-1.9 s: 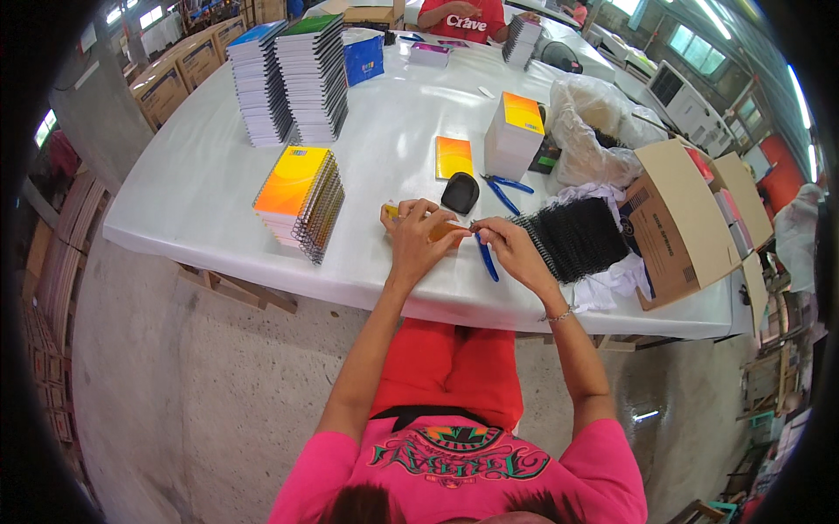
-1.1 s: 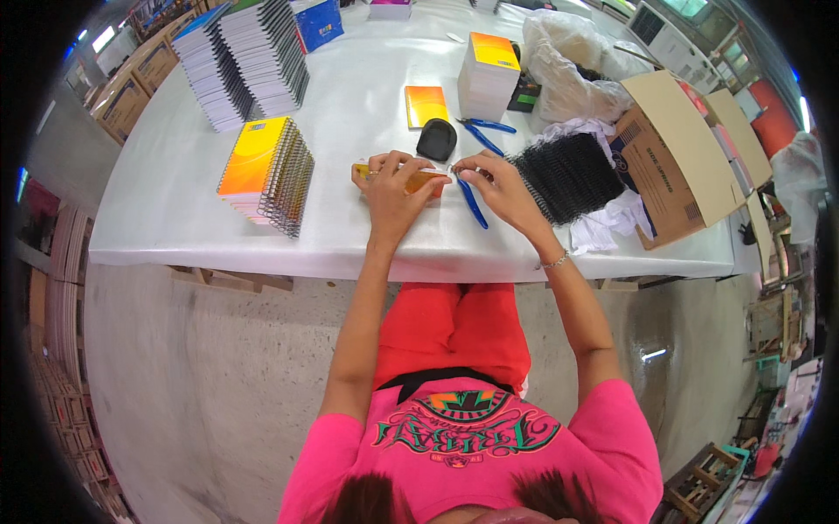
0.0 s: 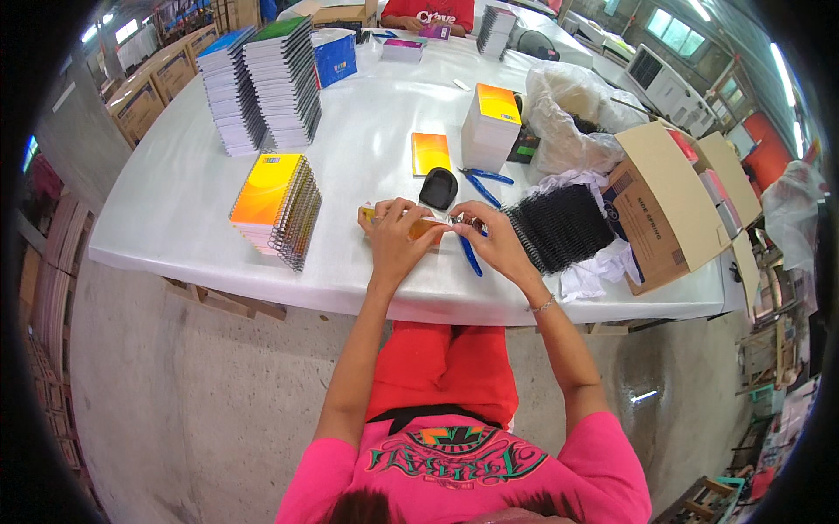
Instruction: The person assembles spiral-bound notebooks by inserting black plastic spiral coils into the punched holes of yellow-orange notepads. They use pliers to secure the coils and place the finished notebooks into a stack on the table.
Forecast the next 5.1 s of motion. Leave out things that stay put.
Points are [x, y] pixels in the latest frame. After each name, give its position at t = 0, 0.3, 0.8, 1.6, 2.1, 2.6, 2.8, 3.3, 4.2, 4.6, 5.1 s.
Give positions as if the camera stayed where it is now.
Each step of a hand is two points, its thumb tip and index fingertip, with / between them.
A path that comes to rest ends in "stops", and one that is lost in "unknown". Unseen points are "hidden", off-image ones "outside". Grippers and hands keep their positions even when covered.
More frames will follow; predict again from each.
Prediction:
black spiral coil: [493, 232] [494, 230] [488, 236] [480, 228] [484, 230] [474, 232] [466, 243] [470, 250] [468, 268] [467, 262] [473, 261]
black rounded tool: [438, 187] [438, 187] [438, 187] [438, 187] [438, 187] [441, 189] [444, 190] [456, 219] [461, 234] stops
left hand: [441, 230]/[427, 218] [441, 231]/[428, 218] [440, 233]/[430, 221] [438, 227]/[432, 213] [432, 228]/[426, 210] [434, 231]/[426, 213] [427, 237]/[419, 219] [429, 238]/[404, 209] [431, 248]/[395, 209] [432, 250]/[397, 210] [432, 248]/[389, 191]
right hand: [460, 229]/[456, 216] [460, 228]/[458, 213] [459, 233]/[456, 218] [456, 221]/[454, 215] [449, 207]/[447, 195] [446, 217]/[444, 195] [447, 216]/[455, 198] [476, 229]/[473, 227] [488, 237]/[485, 240] [468, 252]/[474, 246] [461, 250]/[472, 239]

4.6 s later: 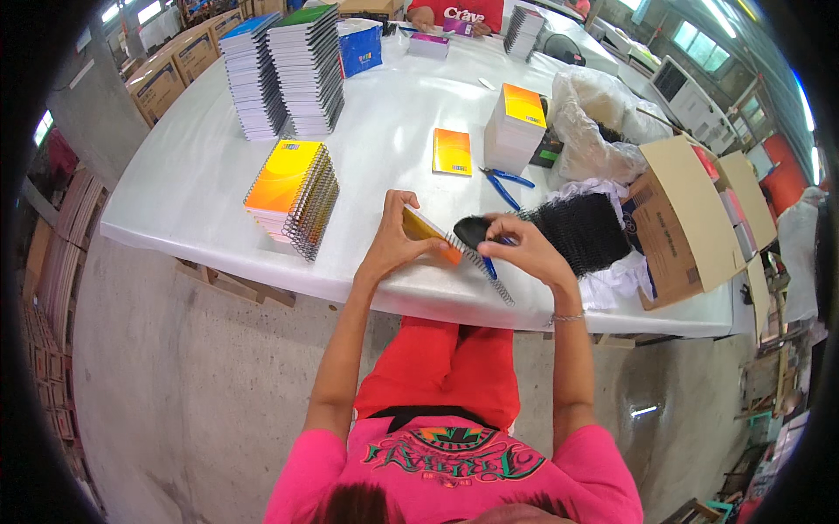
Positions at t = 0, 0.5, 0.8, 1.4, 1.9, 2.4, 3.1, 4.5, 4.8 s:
black spiral coil: [481, 263] [487, 262] [477, 263] [483, 261] [479, 258] [467, 247] [471, 223] [484, 244] [489, 249]
black rounded tool: [475, 233] [473, 232] [472, 227] [470, 209] [461, 204] [485, 194] stops
left hand: [446, 249]/[414, 206] [446, 247]/[406, 186] [445, 245]/[405, 185] [445, 245]/[408, 184] [443, 244]/[410, 185] [428, 233]/[415, 217] [418, 222]/[414, 214] [408, 227]/[412, 214] [404, 227]/[409, 214]
right hand: [482, 253]/[489, 247] [475, 250]/[487, 240] [490, 226]/[489, 231] [486, 201]/[481, 214] [461, 217]/[472, 219] [434, 234]/[442, 211] [458, 224]/[458, 217] [487, 219]/[490, 192] [477, 217]/[488, 190]

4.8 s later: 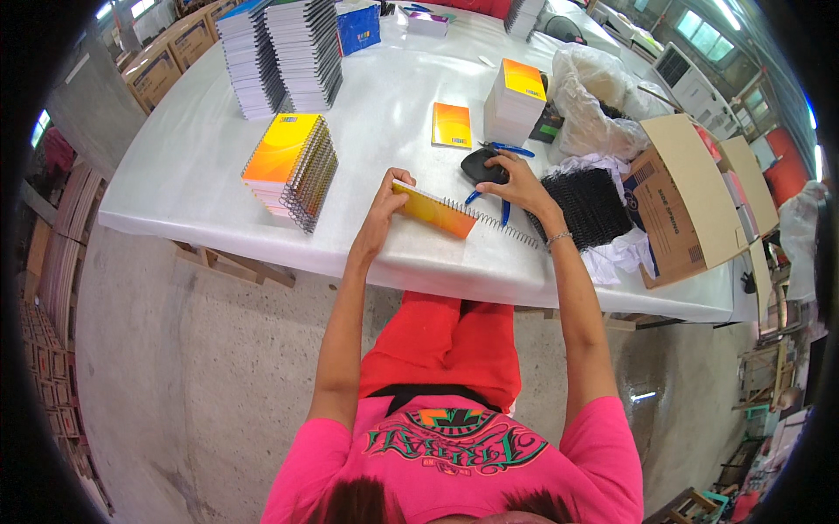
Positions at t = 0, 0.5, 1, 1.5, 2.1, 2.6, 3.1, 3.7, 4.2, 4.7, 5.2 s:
black spiral coil: [490, 220] [489, 222] [480, 232] [455, 226] [453, 214] [450, 205] [439, 190] [421, 199] [425, 197] [429, 196] [421, 190]
black rounded tool: [484, 166] [479, 168] [465, 202] [455, 202] [456, 191] [440, 182] [452, 167] [460, 170] stops
blue-handled pliers: [492, 198] [492, 198] [492, 198] [492, 198] [492, 198] [492, 198] [492, 198] [492, 198] [492, 198] [539, 227] [467, 238]
left hand: [405, 197]/[410, 185] [414, 199]/[412, 183] [414, 202]/[412, 186] [416, 202]/[414, 184] [417, 199]/[419, 176] [414, 197]/[419, 170] [415, 202]/[412, 190] [397, 211]/[394, 203] [398, 211]/[393, 199] stops
right hand: [478, 190]/[489, 165] [502, 175]/[484, 165] [479, 212]/[465, 204] [459, 209]/[457, 200] [455, 206]/[464, 193] [449, 185]/[448, 183] [458, 186]/[462, 157] [437, 192]/[438, 179] [505, 212]/[510, 185] [560, 221]/[512, 206] [456, 230]/[457, 208]

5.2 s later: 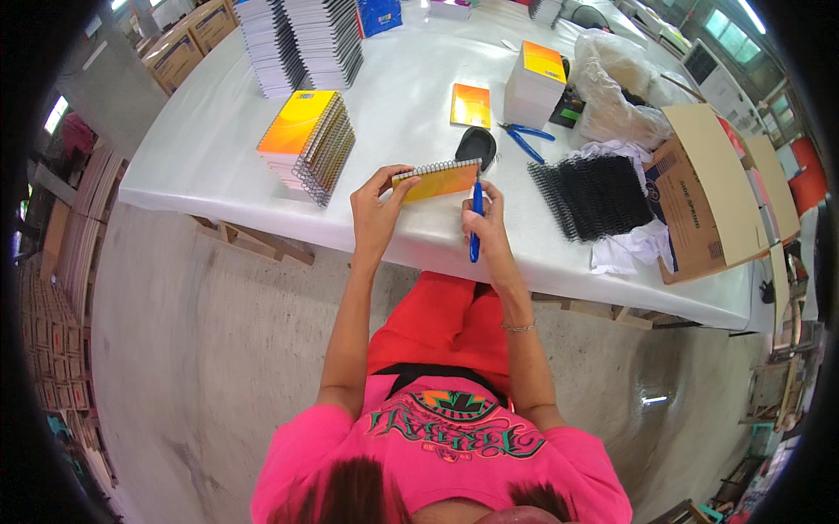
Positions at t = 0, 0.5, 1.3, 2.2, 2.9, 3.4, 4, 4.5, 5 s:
yellow-orange notepad: [437, 181] [440, 176] [437, 172] [435, 173] [421, 171] [374, 127] [284, 120] [292, 119] [293, 121]
black spiral coil: [437, 166] [437, 164] [433, 158] [433, 159] [416, 150] [356, 99] [259, 118] [267, 117] [269, 117]
blue-handled pliers: [476, 212] [425, 207] [429, 202] [421, 210] [495, 192] [513, 191] stops
left hand: [416, 179]/[406, 171] [407, 178]/[410, 163] [408, 183]/[405, 164] [409, 180]/[408, 172] [395, 175]/[389, 167] [326, 137]/[322, 126] [249, 135]/[247, 142] [256, 137]/[255, 146] [258, 137]/[257, 144]
right hand: [469, 207]/[472, 186] [422, 230]/[437, 189] [425, 226]/[443, 187] [420, 232]/[432, 194] [483, 208]/[495, 183] [505, 202]/[516, 180] stops

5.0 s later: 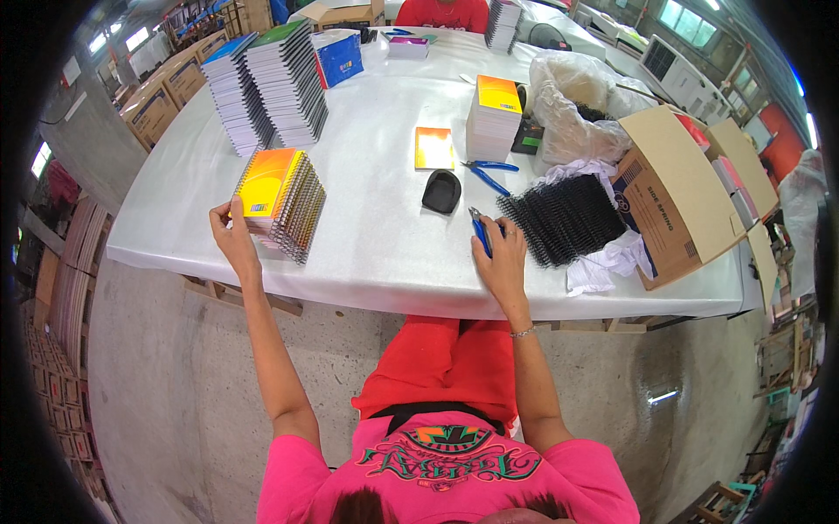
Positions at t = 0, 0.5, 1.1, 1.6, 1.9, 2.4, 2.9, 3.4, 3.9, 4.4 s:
left hand: [235, 199]/[235, 206] [236, 199]/[237, 206] [232, 200]/[236, 205] [236, 196]/[241, 200] [250, 179]/[229, 178] [314, 200]/[266, 141] [297, 201]/[262, 141] [298, 203]/[261, 141] [394, 158]/[387, 136] [482, 83]/[462, 97]

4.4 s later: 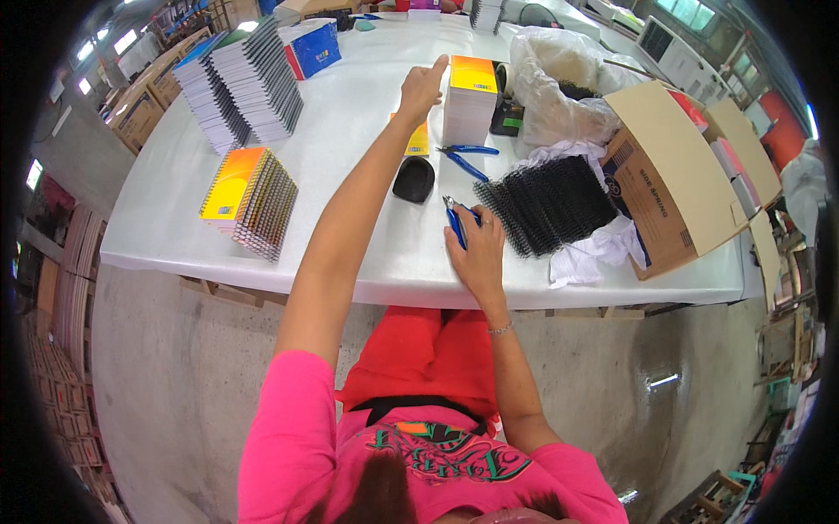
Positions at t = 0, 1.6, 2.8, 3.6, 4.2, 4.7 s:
yellow-orange notepad: [473, 75] [405, 210] [395, 227] [377, 233] [381, 231] [383, 228]
black spiral coil: hidden hidden hidden [510, 220] [522, 194] [471, 205]
left hand: [451, 62]/[433, 78] [363, 212]/[386, 194] [433, 228]/[403, 217] [415, 232]/[388, 223] [417, 230]/[394, 221] [421, 231]/[394, 219]
right hand: [450, 232]/[459, 209] [437, 224]/[438, 209] [533, 240]/[548, 228] [537, 236]/[545, 236] [562, 201]/[559, 195] [442, 226]/[444, 214]

